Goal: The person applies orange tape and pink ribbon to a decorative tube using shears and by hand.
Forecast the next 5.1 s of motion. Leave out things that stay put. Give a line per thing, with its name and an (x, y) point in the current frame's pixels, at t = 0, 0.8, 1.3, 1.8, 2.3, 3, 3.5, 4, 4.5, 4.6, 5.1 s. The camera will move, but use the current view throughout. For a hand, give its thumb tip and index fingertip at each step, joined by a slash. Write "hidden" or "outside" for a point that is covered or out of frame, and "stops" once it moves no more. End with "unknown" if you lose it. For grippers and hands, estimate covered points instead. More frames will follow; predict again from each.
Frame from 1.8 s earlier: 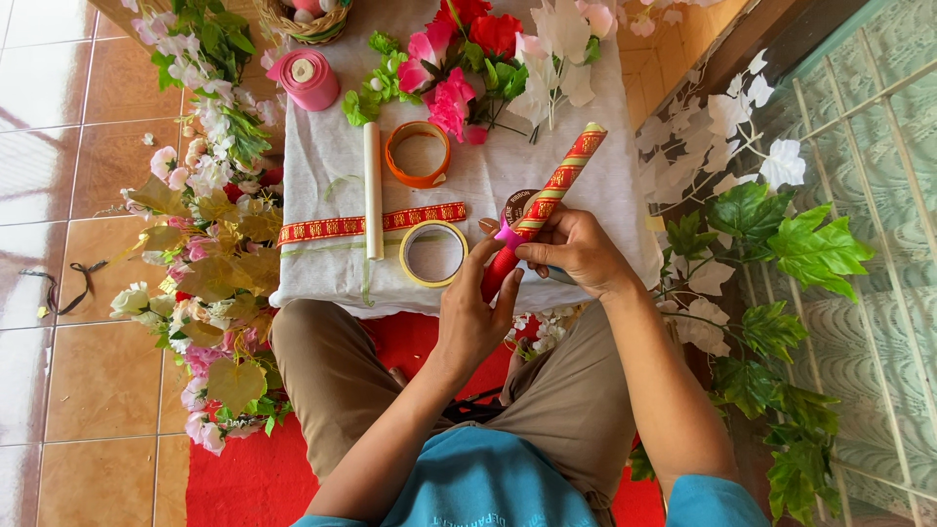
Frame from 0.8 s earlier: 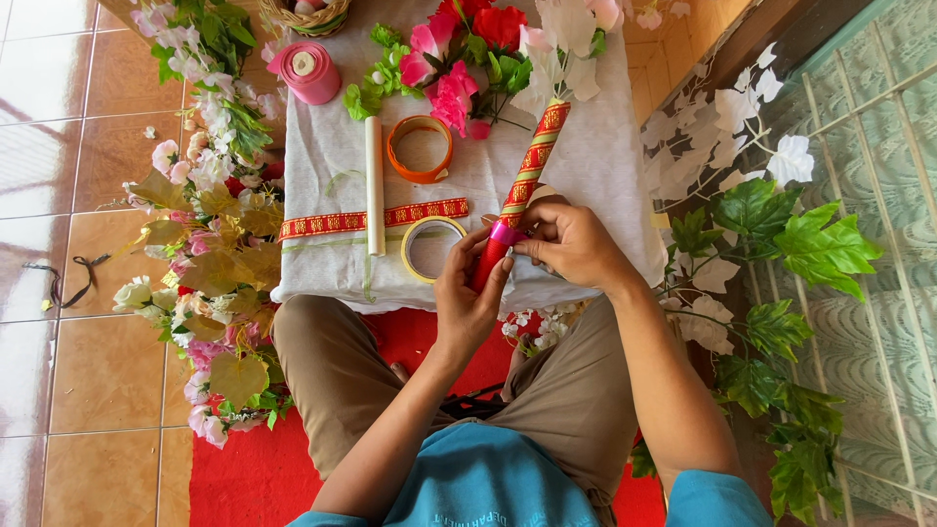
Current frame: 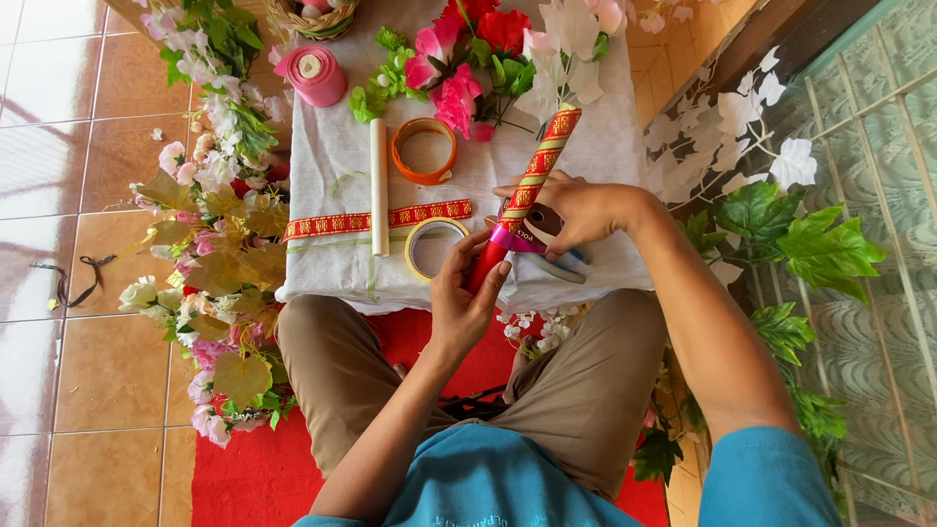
red and gold decorated tube: (521, 199) (514, 188) (510, 183) (511, 182) (509, 196) (495, 207) (509, 200) (527, 207) (528, 204) (520, 201) (513, 199)
brown spool of magenta ribbon: (542, 218) (570, 184) (547, 204) stops
blue and grey handled shears: (550, 261) (550, 261) (545, 249) (561, 275) (641, 193) (602, 149) (600, 158) stops
left hand: (506, 264)/(486, 228) (501, 246)/(483, 215) (497, 241)/(479, 211) (497, 243)/(479, 210) (497, 257)/(477, 225) (479, 270)/(459, 240) (493, 265)/(471, 232) (506, 268)/(477, 232) stops
right hand: (544, 264)/(496, 194) (544, 215)/(570, 151) (539, 269)/(561, 241) (574, 312)/(583, 278) (634, 236)/(650, 224) (589, 172)/(628, 157) (503, 240)/(511, 212) (489, 241)/(499, 237) (489, 242)/(502, 237) (492, 248)/(502, 236) (513, 241)/(513, 239)

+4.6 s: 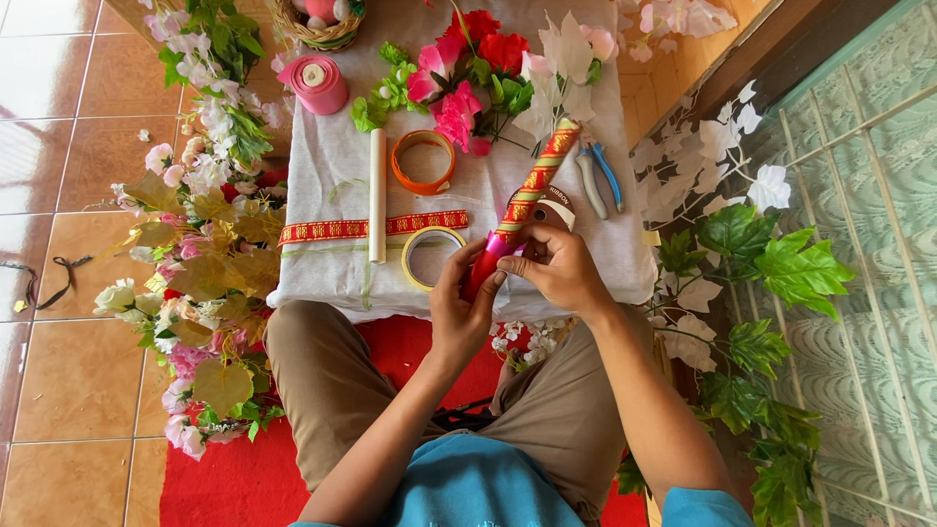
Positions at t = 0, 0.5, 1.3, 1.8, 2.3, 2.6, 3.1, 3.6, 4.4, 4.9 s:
left hand: (502, 273)/(482, 238) (501, 275)/(481, 243) (505, 281)/(471, 250) (505, 278)/(486, 244) (505, 277)/(495, 245) (497, 271)/(496, 244) (496, 273)/(509, 252) (490, 273)/(506, 257) stops
right hand: (492, 255)/(501, 244) (511, 249)/(510, 247) (511, 250)/(515, 256) (509, 251)/(514, 251) (510, 256)/(517, 253) (511, 255)/(515, 250) (514, 258)/(515, 254) (515, 255)/(518, 255) (514, 260)/(517, 247) (517, 260)/(520, 247)

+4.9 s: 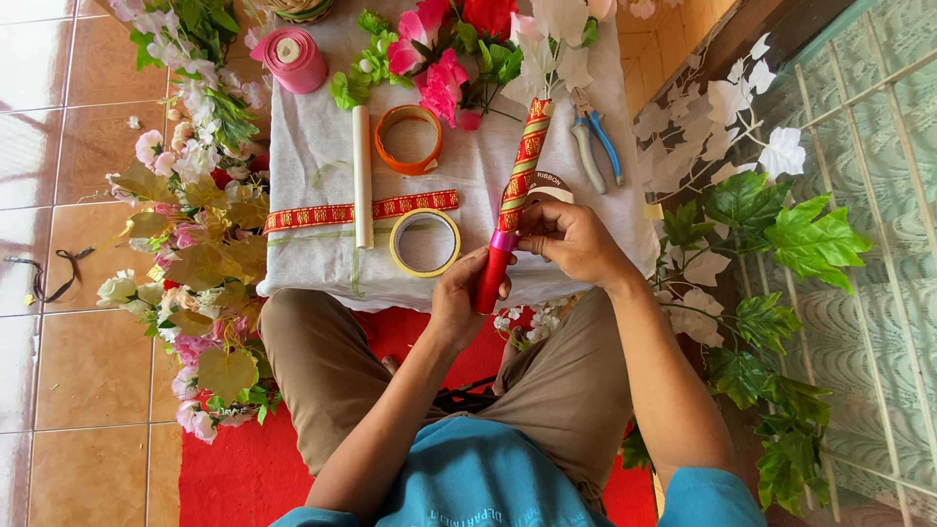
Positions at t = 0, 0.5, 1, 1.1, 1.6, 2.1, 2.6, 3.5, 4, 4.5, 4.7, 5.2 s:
red and gold decorated tube: (512, 205) (506, 207) (506, 210) (507, 208) (492, 209) (481, 197) (482, 193) (458, 176) (468, 180) (467, 183) stops
brown spool of magenta ribbon: (540, 202) (534, 208) (528, 214) (526, 214) (549, 208) (545, 247) (538, 259) (578, 214) (576, 179) (556, 192) stops
left hand: (482, 254)/(504, 242) (473, 260)/(496, 246) (472, 260)/(495, 245) (473, 263)/(497, 247) (464, 257)/(495, 251) (453, 255)/(480, 242) (462, 250)/(479, 231) (453, 250)/(442, 219) (446, 245)/(468, 223) (450, 247)/(479, 232) (448, 247)/(477, 231) (442, 245)/(473, 235)
right hand: (509, 243)/(513, 229) (535, 239)/(533, 209) (527, 265)/(522, 188) (521, 262)/(517, 187) (529, 257)/(546, 161) (530, 311)/(528, 195) (526, 321)/(525, 202) (561, 270)/(580, 159) (558, 230)/(572, 137) (545, 229)/(538, 166) (546, 230)/(539, 168) (542, 237)/(536, 172)

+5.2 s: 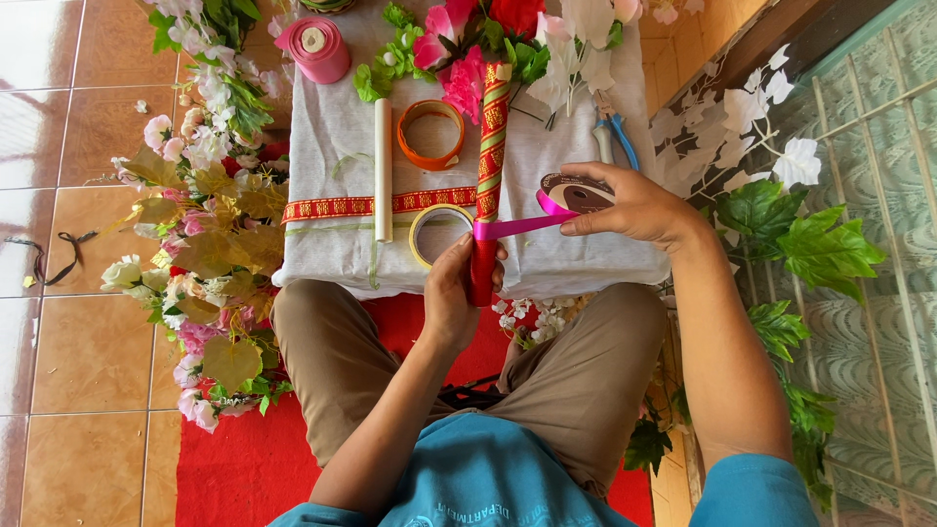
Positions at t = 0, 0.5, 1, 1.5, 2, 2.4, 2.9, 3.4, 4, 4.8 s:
red and gold decorated tube: (489, 184) (483, 184) (487, 191) (486, 194) (479, 197) (488, 204) (533, 223) (539, 221) (535, 212) (534, 210)
brown spool of magenta ribbon: (578, 195) (569, 202) (569, 204) (570, 207) (570, 209) (568, 205) stops
left hand: (466, 240)/(496, 232) (463, 232)/(497, 236) (463, 234)/(501, 242) (466, 240)/(504, 247) (461, 239)/(499, 249) (468, 243)/(503, 252) (500, 263)/(518, 269) (504, 267)/(516, 265) (504, 257)/(518, 258) (497, 253)/(517, 245)
right hand: (566, 236)/(561, 171) (559, 241)/(553, 177) (553, 243)/(554, 180) (554, 248)/(555, 183) (550, 253)/(556, 182) (544, 249)/(560, 176) (541, 250)/(551, 172) (546, 255)/(568, 174) (525, 266)/(534, 261) (536, 244)/(537, 241)

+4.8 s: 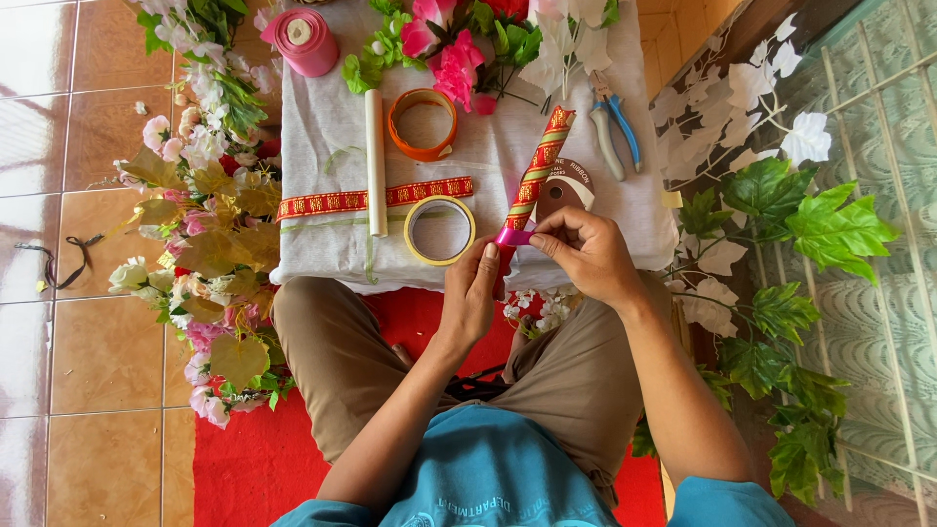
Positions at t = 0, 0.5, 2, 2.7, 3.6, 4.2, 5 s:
red and gold decorated tube: (527, 199) (525, 198) (513, 211) (515, 213) (525, 213) (528, 215) (551, 212)
left hand: (491, 245)/(512, 236) (490, 242)/(510, 235) (489, 239)/(513, 257) (491, 235)/(517, 258) (498, 238)/(524, 261) (501, 240)/(520, 250) (522, 263)/(498, 247)
right hand: (530, 235)/(532, 231) (529, 235)/(529, 231) (518, 237)/(520, 233) (517, 243)/(519, 236) (516, 244)/(520, 240) (521, 243)/(523, 240) (561, 245)/(560, 242)

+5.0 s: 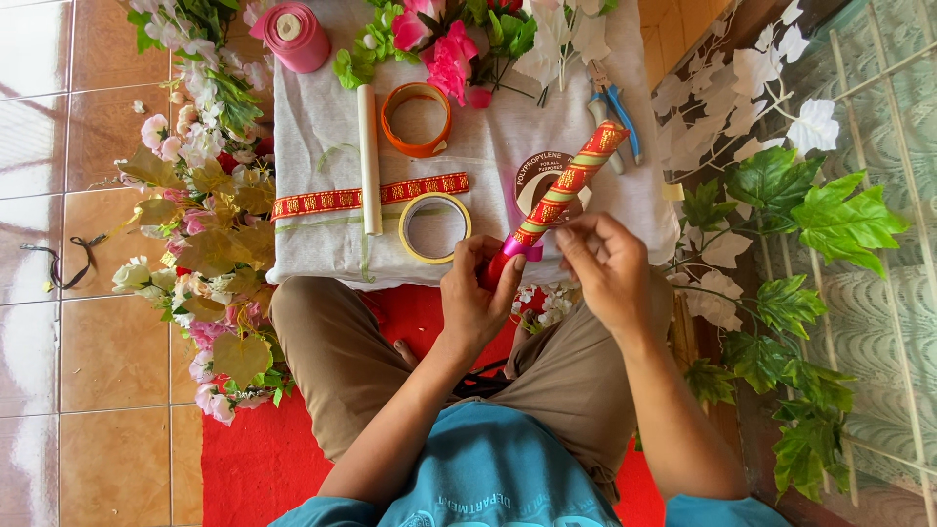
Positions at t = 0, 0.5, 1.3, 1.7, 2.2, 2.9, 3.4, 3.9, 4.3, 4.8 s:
red and gold decorated tube: (548, 208) (563, 205) (587, 212) (587, 220) (576, 217) (568, 216) (568, 213) (558, 208) stops
left hand: (519, 260)/(494, 244) (536, 276)/(521, 251) (572, 254)/(571, 211) (561, 245)/(559, 246) (573, 244)/(574, 246) (570, 241)/(565, 244) (568, 240)/(561, 246) (575, 232)/(557, 241) (572, 233)/(556, 242) (580, 237)/(562, 245)
right hand: (559, 242)/(558, 238) (529, 266)/(548, 243) (601, 259)/(588, 243) (600, 261)/(583, 240) (593, 260)/(578, 230) (584, 258)/(572, 224) (580, 258)/(578, 221) (569, 258)/(579, 217) (562, 258)/(576, 221) (581, 249)/(579, 226)

